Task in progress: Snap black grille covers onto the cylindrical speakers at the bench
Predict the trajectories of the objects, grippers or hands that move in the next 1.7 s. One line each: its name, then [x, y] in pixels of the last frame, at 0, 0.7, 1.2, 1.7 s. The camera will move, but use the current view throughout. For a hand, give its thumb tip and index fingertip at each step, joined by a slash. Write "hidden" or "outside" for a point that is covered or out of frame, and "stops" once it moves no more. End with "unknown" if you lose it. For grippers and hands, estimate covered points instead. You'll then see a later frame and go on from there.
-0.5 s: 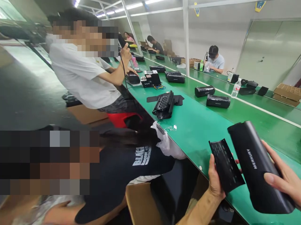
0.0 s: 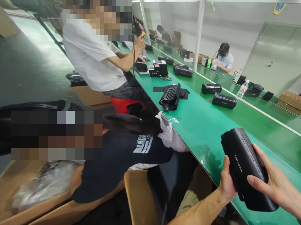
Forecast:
black cylindrical speaker: [249, 169] [245, 156] [260, 165] [272, 162]
left hand: [225, 155]/[249, 154] [230, 149]/[235, 139] [232, 162]/[236, 125] [229, 155]/[234, 141]
right hand: [248, 174]/[252, 145] [252, 176]/[270, 150] [272, 189]/[283, 166] [248, 179]/[264, 155]

